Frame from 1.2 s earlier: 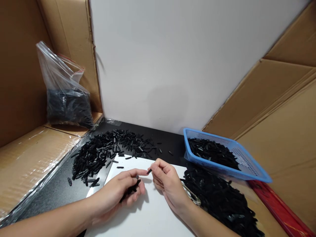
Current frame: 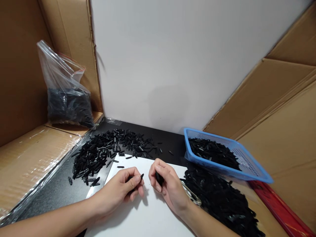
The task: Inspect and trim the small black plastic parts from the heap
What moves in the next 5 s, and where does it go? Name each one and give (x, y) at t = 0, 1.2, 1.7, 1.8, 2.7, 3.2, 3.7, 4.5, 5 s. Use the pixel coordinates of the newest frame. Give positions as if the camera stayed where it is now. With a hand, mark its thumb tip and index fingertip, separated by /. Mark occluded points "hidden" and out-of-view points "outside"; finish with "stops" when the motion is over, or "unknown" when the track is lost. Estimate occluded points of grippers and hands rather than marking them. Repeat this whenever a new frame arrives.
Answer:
handful of small black plastic parts: (159, 178) (160, 171) (157, 174) (156, 176) (160, 171) (159, 171) (159, 171) hidden hidden
left hand: (147, 171)/(139, 186) (146, 171)/(142, 178) (145, 174)/(143, 169) (145, 174)/(144, 170) (144, 170)/(139, 174) (146, 171)/(138, 181) (144, 176)/(144, 174) (145, 177)/(145, 171) (145, 180)/(146, 173)
right hand: (152, 164)/(152, 175) (149, 167)/(150, 173) (146, 169)/(143, 170) (142, 173)/(139, 171) (148, 166)/(146, 170) (148, 167)/(146, 170) (147, 167)/(146, 170) (149, 167)/(147, 171) (146, 167)/(144, 170)

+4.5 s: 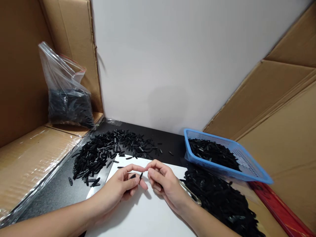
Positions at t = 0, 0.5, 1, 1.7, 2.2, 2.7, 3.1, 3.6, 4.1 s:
handful of small black plastic parts: (132, 176) (133, 177) (129, 180) (128, 184) (126, 183) (127, 183) hidden hidden hidden
left hand: (145, 177)/(146, 171) (145, 180)/(146, 173) (143, 166)/(138, 178) (139, 163)/(144, 173) (141, 166)/(143, 168) (142, 166)/(137, 175) (142, 169)/(140, 171) stops
right hand: (149, 168)/(147, 171) (147, 167)/(144, 170) (150, 164)/(151, 175) (145, 171)/(143, 171) (147, 170)/(146, 170) (154, 164)/(155, 171) (141, 174)/(139, 176) (147, 171)/(142, 169) (147, 170)/(143, 167)

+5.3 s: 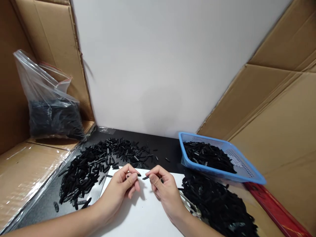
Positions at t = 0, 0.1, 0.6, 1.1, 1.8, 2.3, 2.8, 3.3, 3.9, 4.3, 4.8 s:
handful of small black plastic parts: (161, 180) (162, 179) (162, 181) (160, 182) (159, 182) (160, 185) (162, 179) (157, 188) (159, 182) (158, 187) (158, 181)
left hand: (141, 171)/(138, 179) (140, 171)/(139, 178) (142, 173)/(138, 181) (144, 178)/(140, 184) (138, 187)/(141, 172) (140, 173)/(140, 177) (141, 172)/(142, 173) (142, 173)/(140, 178) (139, 170)/(139, 171) (141, 171)/(137, 186) (143, 175)/(139, 187)
right hand: (149, 173)/(147, 178) (149, 172)/(147, 176) (150, 170)/(148, 178) (152, 176)/(152, 181) (145, 176)/(140, 174) (145, 178)/(140, 178) (149, 171)/(144, 176) (152, 170)/(151, 180) (146, 176)/(147, 185) (152, 171)/(152, 182) (146, 176)/(146, 180)

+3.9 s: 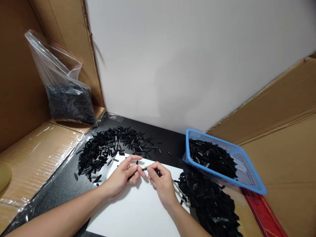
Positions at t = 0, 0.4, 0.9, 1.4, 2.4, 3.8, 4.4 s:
small black plastic part: hidden (142, 166) (144, 170) (148, 169) (141, 171) (141, 170) (144, 170)
left hand: (142, 162)/(142, 161) (144, 164)/(139, 174) (145, 167)/(141, 176) (142, 168)/(139, 160) (134, 163)/(138, 159) (135, 167)/(138, 163) (123, 161)/(124, 167)
right hand: (147, 167)/(147, 173) (154, 165)/(152, 173) (147, 168)/(147, 169) (151, 163)/(152, 169) (146, 168)/(144, 171) (144, 169)/(141, 170) (147, 166)/(145, 169)

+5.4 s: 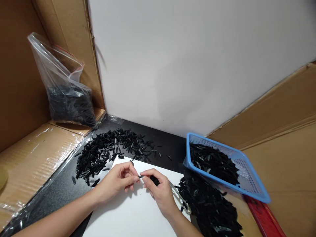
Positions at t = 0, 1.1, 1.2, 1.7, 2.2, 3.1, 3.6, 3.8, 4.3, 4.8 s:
handful of small black plastic parts: (154, 180) (157, 179) (154, 181) (156, 178) (155, 180) (154, 185) (149, 189) (153, 186) (160, 180) (152, 191)
left hand: (143, 177)/(137, 179) (140, 175)/(136, 171) (140, 176)/(137, 171) (128, 164)/(132, 167) (129, 168)/(132, 173) (141, 176)/(138, 184) (138, 180)/(136, 187) (138, 182)/(138, 190) (141, 177)/(138, 183) (138, 179)/(137, 186)
right hand: (142, 176)/(140, 176) (147, 174)/(147, 176) (142, 177)/(141, 174) (145, 173)/(142, 176) (144, 175)/(143, 178) (145, 177)/(144, 180) (145, 180)/(139, 182) (144, 182)/(139, 188) (152, 172)/(149, 172) (144, 181)/(138, 181)

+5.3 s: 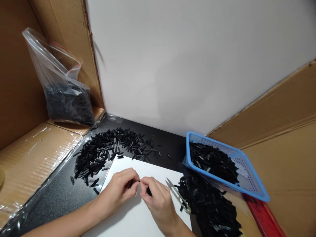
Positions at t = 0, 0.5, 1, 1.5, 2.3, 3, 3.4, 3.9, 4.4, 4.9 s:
handful of small black plastic parts: (149, 192) (161, 183) (160, 182) (160, 180) (152, 191) (150, 191) (159, 181) (154, 184) (156, 183) (159, 182)
small black plastic part: (138, 181) (141, 179) (138, 180) (140, 180) (138, 178) (139, 180) (140, 176) (139, 172) (140, 175) hidden
left hand: (139, 181)/(137, 189) (140, 178)/(136, 185) (137, 180)/(136, 187) (139, 180)/(136, 187) (137, 178)/(135, 185) (139, 182)/(137, 190) (139, 176)/(135, 184) (138, 171)/(136, 179) (140, 173)/(136, 181) (139, 171)/(141, 165)
right hand: (145, 182)/(139, 187) (152, 174)/(148, 174) (143, 182)/(139, 183) (150, 173)/(148, 175) (144, 181)/(139, 180) (145, 181)/(139, 185) (151, 171)/(148, 172) (145, 175)/(139, 176) (142, 176)/(139, 174) (155, 166)/(154, 176)

